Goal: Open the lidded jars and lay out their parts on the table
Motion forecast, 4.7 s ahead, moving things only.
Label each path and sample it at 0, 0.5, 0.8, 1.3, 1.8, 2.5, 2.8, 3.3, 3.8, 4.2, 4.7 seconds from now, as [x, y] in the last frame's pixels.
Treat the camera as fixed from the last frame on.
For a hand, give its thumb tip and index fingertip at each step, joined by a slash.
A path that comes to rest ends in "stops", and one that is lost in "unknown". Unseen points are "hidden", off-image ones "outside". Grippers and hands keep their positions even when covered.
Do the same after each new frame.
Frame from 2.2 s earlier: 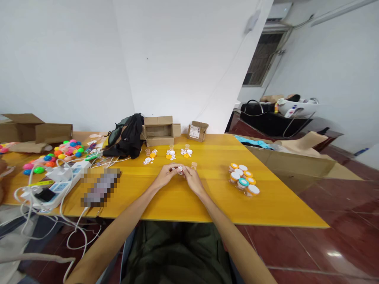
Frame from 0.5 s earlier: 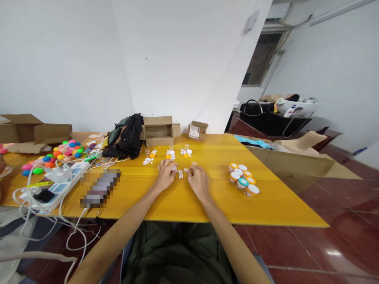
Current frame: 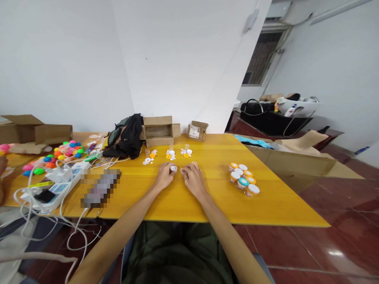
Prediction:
orange jar lid: [174, 169] [177, 169] [178, 169] [178, 170] [177, 170] [177, 169] [175, 169] [167, 161] [172, 165] [177, 170] [177, 170]
left hand: [174, 172]/[177, 167] [177, 172]/[181, 165] [179, 173]/[182, 167] [178, 174]/[181, 168] [177, 173]/[180, 167] [181, 175]/[179, 169] [180, 175]/[177, 167] [172, 165]/[168, 158] [176, 169]/[175, 160] [181, 175]/[182, 166] [180, 175]/[181, 167]
right hand: [183, 172]/[179, 174] [178, 170]/[176, 171] [177, 169]/[178, 170] [176, 170]/[177, 171] [176, 171]/[176, 169] [178, 170]/[177, 167] [179, 168]/[177, 166] [175, 177]/[170, 177] [181, 171]/[173, 168] [183, 171]/[174, 169] [181, 171]/[176, 171]

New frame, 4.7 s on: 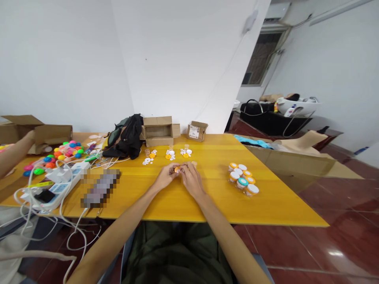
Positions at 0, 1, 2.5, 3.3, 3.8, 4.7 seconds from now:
left hand: [180, 175]/[181, 167] [174, 170]/[177, 163] [178, 176]/[181, 174] [177, 175]/[182, 173] stops

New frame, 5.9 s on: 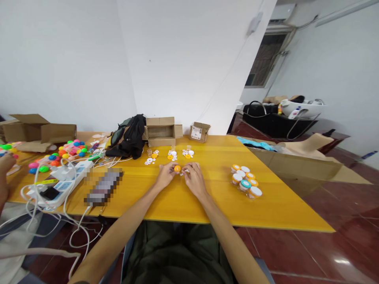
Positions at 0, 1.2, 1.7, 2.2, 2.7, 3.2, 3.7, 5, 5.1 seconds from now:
left hand: [178, 173]/[179, 167] [178, 175]/[185, 171] [178, 175]/[185, 171] [178, 175]/[184, 170] [177, 173]/[181, 167] [178, 174]/[183, 169] [177, 175]/[182, 168] [171, 169]/[176, 166] [175, 170]/[179, 168]
right hand: [184, 171]/[180, 173] [183, 174]/[179, 174] [183, 174]/[179, 174] [183, 173]/[179, 175] [187, 173]/[184, 174] [182, 172]/[179, 174] [180, 172]/[179, 173] [176, 164]/[175, 169] [183, 162]/[181, 166]

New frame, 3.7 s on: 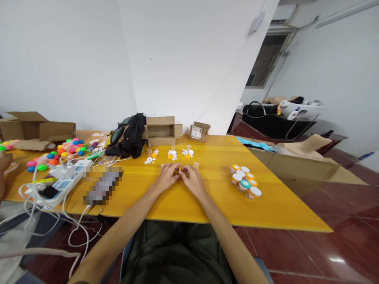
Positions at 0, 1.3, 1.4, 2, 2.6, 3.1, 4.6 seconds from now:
left hand: [177, 175]/[182, 168] [171, 169]/[176, 166] [175, 169]/[179, 168] [178, 173]/[182, 175] [180, 176]/[187, 174] [180, 175]/[187, 173] [178, 171]/[179, 173]
right hand: [180, 172]/[179, 172] [176, 163]/[175, 168] [184, 162]/[181, 165] [190, 174]/[188, 176] [196, 170]/[189, 169] [192, 171]/[191, 174] [198, 169]/[192, 169]

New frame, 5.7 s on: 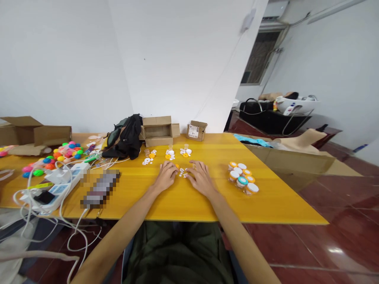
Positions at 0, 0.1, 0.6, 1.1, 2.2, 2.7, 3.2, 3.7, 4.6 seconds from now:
left hand: [175, 172]/[180, 175] [175, 173]/[181, 174] [178, 174]/[182, 177] [177, 172]/[180, 176] [174, 176]/[181, 174] [175, 176]/[182, 174] [174, 175]/[181, 172] [171, 174]/[177, 170] [189, 181]/[187, 164]
right hand: [187, 173]/[184, 173] [188, 174]/[184, 174] [180, 179]/[179, 175] [183, 176]/[179, 178] [189, 171]/[186, 173] [187, 172]/[181, 171] [188, 172]/[182, 171] [191, 171]/[184, 169] [199, 163]/[192, 160]

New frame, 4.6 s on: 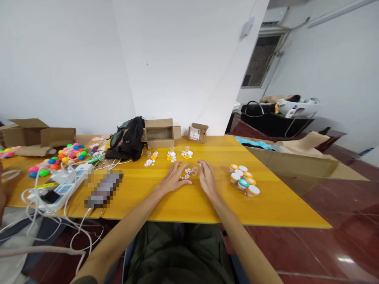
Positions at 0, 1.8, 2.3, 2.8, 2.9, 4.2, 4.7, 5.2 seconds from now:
white round lid insert: [188, 170] [202, 153] [202, 153] hidden hidden [201, 152] stops
small white plastic parts: [187, 176] [202, 157] [204, 155] hidden hidden [205, 157] [205, 157] hidden
clear jar with white and orange lid: [253, 191] [253, 191] [253, 191] [253, 191] [253, 191] [184, 174] [179, 173] [181, 175]
left hand: [190, 183]/[188, 166] [203, 143]/[203, 143] [201, 146]/[203, 145] [209, 163]/[204, 152] [213, 162]/[206, 152] [185, 172]/[187, 172] [183, 174]/[181, 172] [183, 176]/[183, 173]
right hand: [200, 165]/[193, 162] [199, 172]/[195, 167] [199, 163]/[197, 160] [204, 178]/[199, 176] [209, 181]/[203, 179] [182, 178]/[181, 174] [195, 161]/[204, 155] [195, 151]/[209, 149]

